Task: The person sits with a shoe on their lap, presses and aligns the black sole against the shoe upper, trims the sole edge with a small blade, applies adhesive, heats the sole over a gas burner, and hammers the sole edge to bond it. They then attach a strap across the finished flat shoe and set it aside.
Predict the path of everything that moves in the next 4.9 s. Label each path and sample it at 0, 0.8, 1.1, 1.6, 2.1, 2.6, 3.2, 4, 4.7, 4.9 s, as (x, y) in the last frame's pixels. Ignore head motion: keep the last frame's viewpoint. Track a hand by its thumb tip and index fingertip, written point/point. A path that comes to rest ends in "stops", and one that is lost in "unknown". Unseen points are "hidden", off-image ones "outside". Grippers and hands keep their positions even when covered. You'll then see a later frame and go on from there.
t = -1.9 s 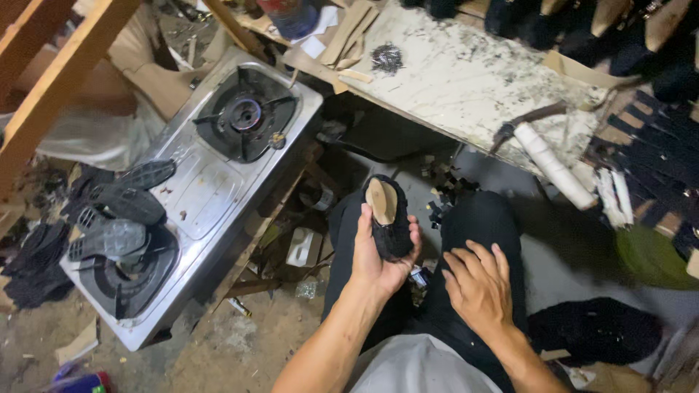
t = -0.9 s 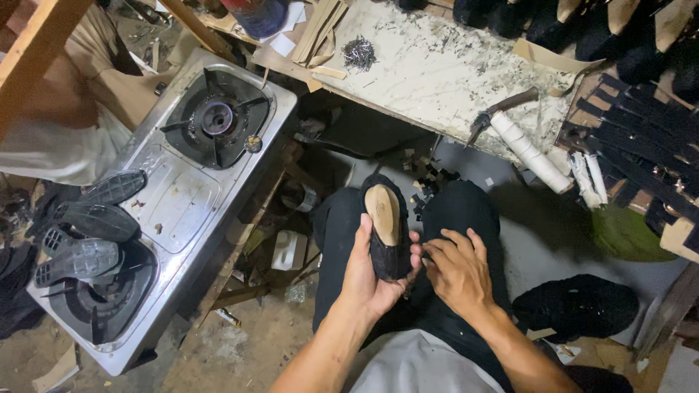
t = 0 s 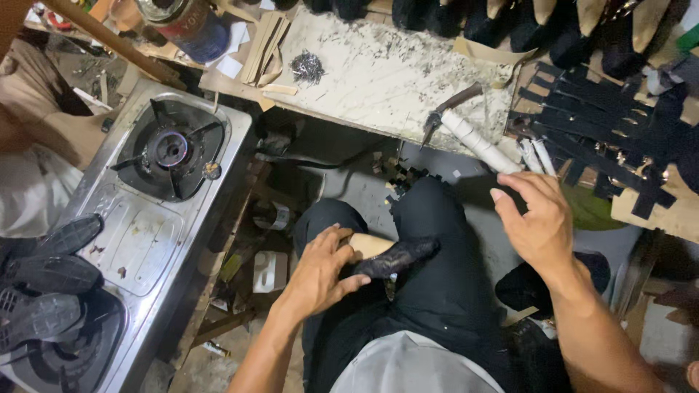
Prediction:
black lace flat shoe on a last: (384, 254) (442, 275) (452, 281) stops
black strap with gold buckle: hidden hidden hidden (586, 200) (437, 241) (215, 153) (264, 183) (451, 311) (447, 311) (442, 312)
left hand: (364, 277)/(355, 255) (452, 339)/(421, 261) (453, 338)/(434, 268) (459, 331)/(440, 258) (443, 257)/(438, 261) (181, 135)/(190, 143) (266, 195)/(273, 198) (406, 297)/(414, 308) (410, 303)/(414, 311) (412, 303)/(413, 309)
right hand: (497, 192)/(504, 178) (600, 160)/(598, 144) (568, 166)/(572, 147) (604, 145)/(600, 125) (433, 226)/(424, 213) (462, 240)/(460, 225) (443, 265)/(454, 221) (501, 319)/(499, 323) (477, 325)/(476, 327) (471, 324)/(471, 324)

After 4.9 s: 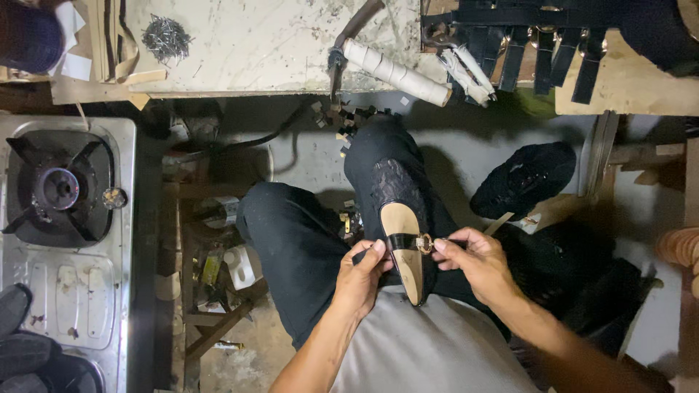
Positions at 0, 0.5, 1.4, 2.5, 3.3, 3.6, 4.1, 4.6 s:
black lace flat shoe on a last: (401, 229) (401, 229) (368, 325) (404, 254) (311, 197) (313, 199) stops
black strap with gold buckle: (412, 242) (409, 243) (410, 340) hidden (292, 218) (293, 221) (296, 221) (304, 219)
left hand: (379, 244)/(382, 250) (380, 245)/(379, 251) (355, 315)/(369, 297) (364, 295)/(339, 243) (311, 228)/(282, 189) (315, 229)/(285, 190) (312, 226)/(288, 192) (319, 229)/(291, 193)
right hand: (442, 244)/(443, 244) (436, 243)/(438, 242) (420, 317)/(413, 302) (384, 248)/(380, 220) (306, 232)/(298, 225) (300, 222)/(294, 217) (300, 219)/(299, 214) (305, 209)/(303, 190)

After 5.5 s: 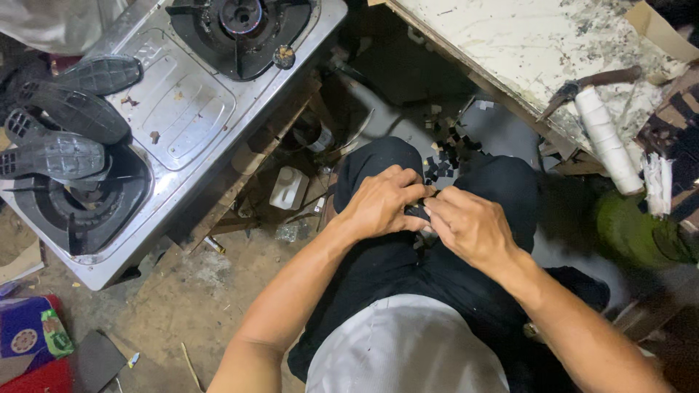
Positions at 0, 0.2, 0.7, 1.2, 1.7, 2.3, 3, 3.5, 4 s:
black lace flat shoe on a last: (435, 210) (443, 215) (455, 211) (457, 216) (449, 214) (448, 206) (459, 208) (412, 180) (410, 195)
black strap with gold buckle: (417, 211) (417, 211) (429, 229) (429, 240) (430, 237) (430, 226) (432, 233) (416, 170) (414, 165)
hammer with white wrapped handle: (601, 128) (601, 128) (598, 121) (475, 244) (463, 237) (461, 240) (575, 200) (635, 136) (635, 157)
left hand: (424, 229)/(430, 192) (425, 229)/(430, 191) (429, 228)/(431, 189) (429, 230)/(428, 192) (410, 225)/(406, 170) (411, 222)/(401, 175) (430, 209)/(462, 180) (375, 178)/(434, 190) (375, 182)/(431, 192)
right hand: (433, 214)/(428, 203) (431, 231)/(428, 208) (585, 129)/(608, 110) (465, 263)/(468, 237) (446, 248)/(453, 224) (460, 264)/(466, 250) (557, 207)/(589, 175) (594, 163)/(621, 140) (448, 253)/(451, 233)

